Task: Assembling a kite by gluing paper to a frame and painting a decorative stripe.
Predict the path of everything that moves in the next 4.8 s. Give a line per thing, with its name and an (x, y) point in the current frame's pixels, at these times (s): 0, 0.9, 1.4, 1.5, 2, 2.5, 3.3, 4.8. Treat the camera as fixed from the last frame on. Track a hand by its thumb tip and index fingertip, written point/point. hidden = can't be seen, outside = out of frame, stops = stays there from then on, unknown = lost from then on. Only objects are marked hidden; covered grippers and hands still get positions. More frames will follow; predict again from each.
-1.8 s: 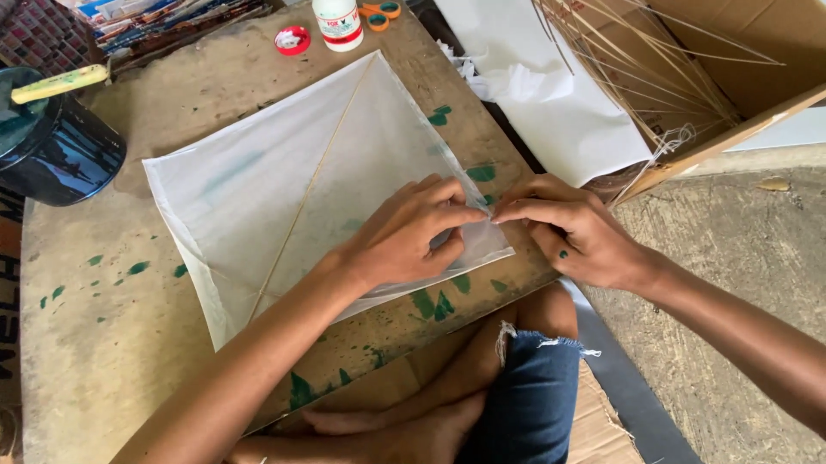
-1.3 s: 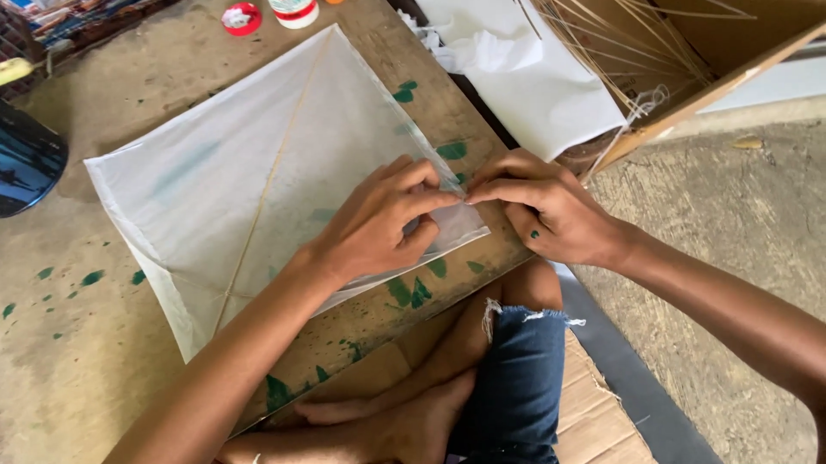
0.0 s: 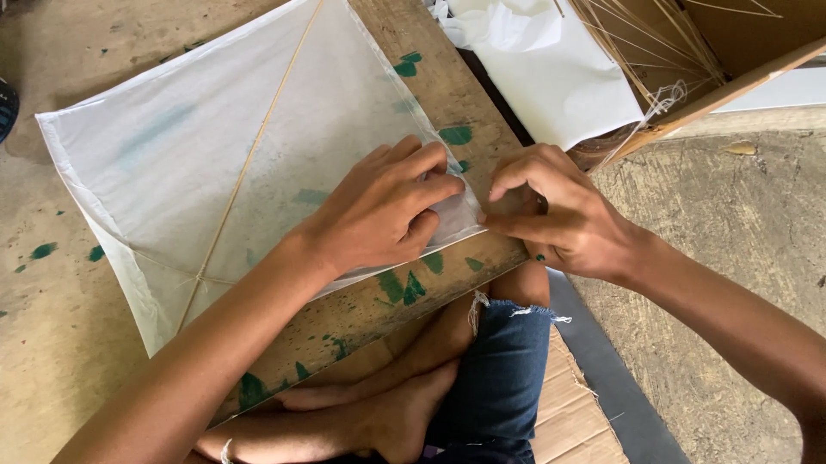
white paper kite with bamboo frame: (253, 171) (256, 175) (257, 178) (258, 179) (267, 185) (307, 201) (319, 214) (312, 224)
left hand: (419, 202)/(452, 196) (423, 206)/(453, 196) (422, 210)/(454, 199) (423, 211)/(455, 200) (421, 207)/(454, 203) (343, 45)/(340, 21) (338, 31)/(341, 30) (323, 22)/(326, 18)
right hand: (516, 201)/(485, 227) (529, 194)/(491, 215) (510, 203)/(488, 224) (505, 206)/(496, 226) (526, 180)/(484, 177) (477, 131)/(441, 105) (391, 69)/(378, 52) (380, 10)/outside

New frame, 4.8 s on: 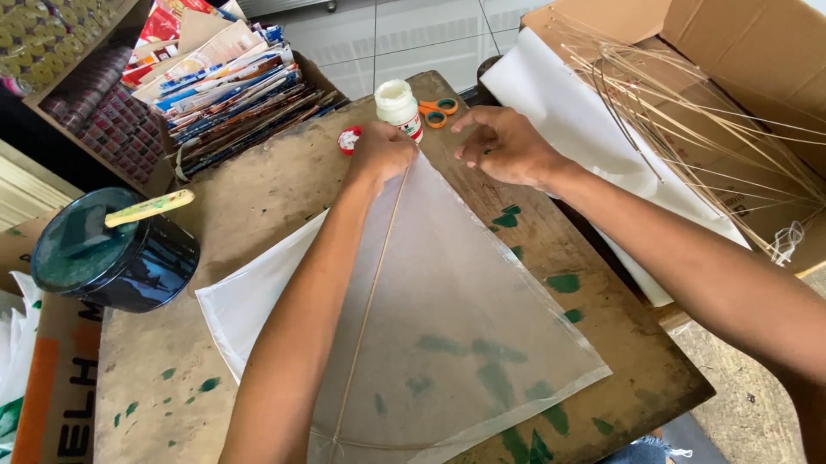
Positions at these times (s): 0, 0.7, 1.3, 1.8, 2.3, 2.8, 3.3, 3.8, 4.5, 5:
white paper kite with bamboo frame: (394, 329) (449, 339) (456, 360) (463, 359) (463, 358) (459, 360) (459, 360) (457, 356) stops
left hand: (414, 153)/(416, 148) (336, 182)/(333, 182) (299, 214)/(302, 212) (312, 227)/(320, 221) (313, 237)/(325, 223) (313, 245)/(318, 230) (311, 245)/(316, 239) (313, 244)/(316, 235) (312, 244)/(315, 240) (312, 242)/(312, 231)
right hand: (470, 154)/(454, 135) (395, 206)/(384, 157) (352, 226)/(345, 192) (345, 221)/(337, 197) (343, 231)/(332, 211) (337, 227)/(329, 213) (353, 222)/(335, 208) (362, 224)/(338, 204) (359, 226)/(336, 210) (356, 229)/(332, 217)

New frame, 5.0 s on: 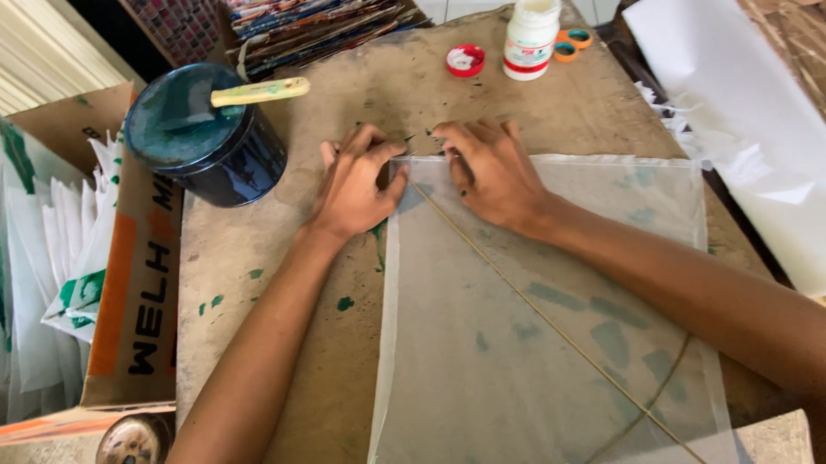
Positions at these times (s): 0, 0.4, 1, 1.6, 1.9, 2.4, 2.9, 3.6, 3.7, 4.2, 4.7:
white paper kite with bamboo frame: (545, 307) (544, 308) (546, 306) (552, 305) (553, 311) (555, 310) stops
left hand: (403, 166)/(403, 153) (403, 165)/(399, 157) (404, 167)/(402, 156) (403, 169)/(403, 155) (394, 163)/(402, 153) (384, 159)/(390, 158) (400, 160)/(398, 150) (405, 173)/(411, 154) (406, 174)/(412, 155) (405, 169)/(413, 152) (403, 166)/(416, 155)
right hand: (455, 158)/(435, 139) (453, 157)/(431, 136) (455, 157)/(434, 138) (450, 161)/(433, 144) (452, 165)/(435, 142) (459, 161)/(439, 139) (445, 165)/(432, 136) (444, 165)/(425, 132) (448, 165)/(428, 132) (453, 164)/(438, 137) (443, 172)/(430, 142)

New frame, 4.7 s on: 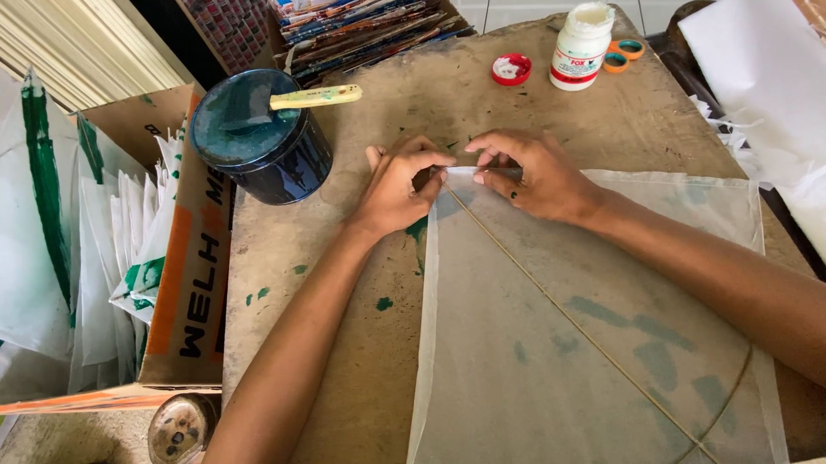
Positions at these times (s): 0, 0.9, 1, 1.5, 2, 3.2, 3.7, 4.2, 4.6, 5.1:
left hand: (440, 172)/(453, 161) (441, 169)/(453, 174) (439, 170)/(450, 176) (437, 167)/(447, 177) (438, 165)/(450, 175) (437, 171)/(452, 181) (436, 176)/(453, 186) (434, 180)/(449, 188) stops
right hand: (479, 178)/(468, 148) (481, 178)/(470, 156) (481, 180)/(470, 156) (496, 179)/(481, 154) (500, 179)/(488, 156) (498, 182)/(490, 169) (500, 179)/(487, 170) (500, 183)/(487, 172) (504, 183)/(483, 171) (510, 187)/(486, 169)

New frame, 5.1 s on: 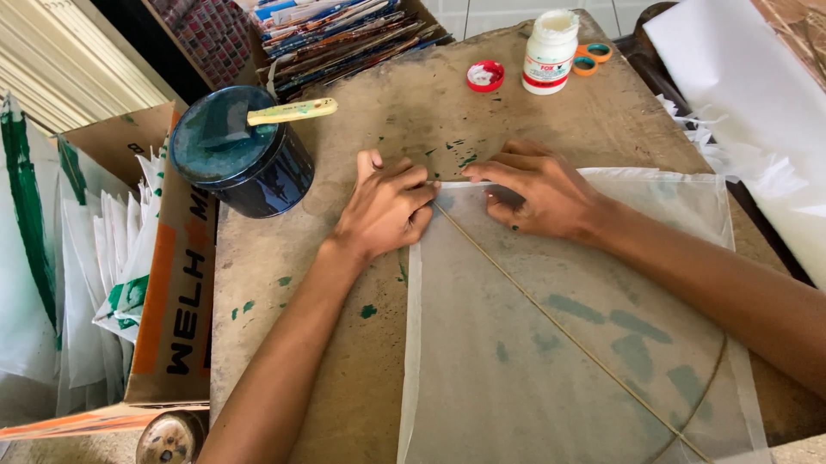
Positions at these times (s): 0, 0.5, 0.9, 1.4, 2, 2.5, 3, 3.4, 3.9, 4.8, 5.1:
white paper kite with bamboo frame: (573, 322) (576, 332) (601, 333) (605, 338) (597, 333) (555, 323) (539, 321) (541, 318) (539, 320) (543, 323) (547, 325)
left hand: (424, 191)/(432, 198) (418, 196)/(428, 194) (469, 192)/(471, 176) (563, 195)/(561, 177) (615, 188)/(602, 191) (504, 178)/(508, 177) (477, 188)/(488, 182) (478, 184)/(487, 177) (485, 189)/(491, 174) (481, 188)/(493, 174) (483, 184)/(498, 174)
right hand: (493, 190)/(469, 173) (506, 184)/(488, 155) (613, 167)/(583, 150) (627, 168)/(583, 135) (664, 198)/(623, 146) (579, 196)/(551, 138) (556, 184)/(535, 127) (563, 168)/(545, 122) (568, 166)/(548, 127) (572, 180)/(560, 136) (535, 221)/(511, 176)

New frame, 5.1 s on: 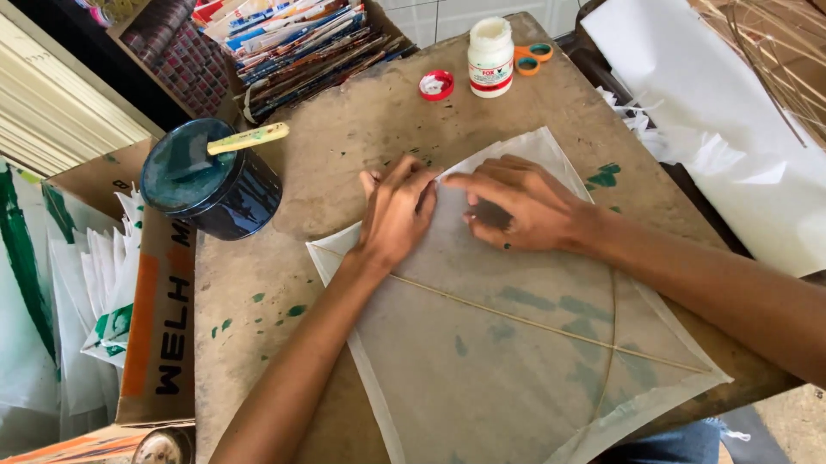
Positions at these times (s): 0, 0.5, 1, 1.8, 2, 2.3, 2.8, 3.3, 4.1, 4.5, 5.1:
left hand: (431, 185)/(443, 175) (433, 192)/(440, 176) (432, 193)/(442, 183) (392, 220)/(390, 198) (386, 219)/(389, 205) (390, 218)/(394, 212) stops
right hand: (472, 214)/(442, 176) (497, 168)/(472, 126) (499, 165)/(474, 128) (504, 158)/(480, 133) (499, 159)/(475, 136) (492, 163)/(475, 142) (491, 163)/(475, 154) (482, 164)/(464, 155) (480, 164)/(461, 158) stops

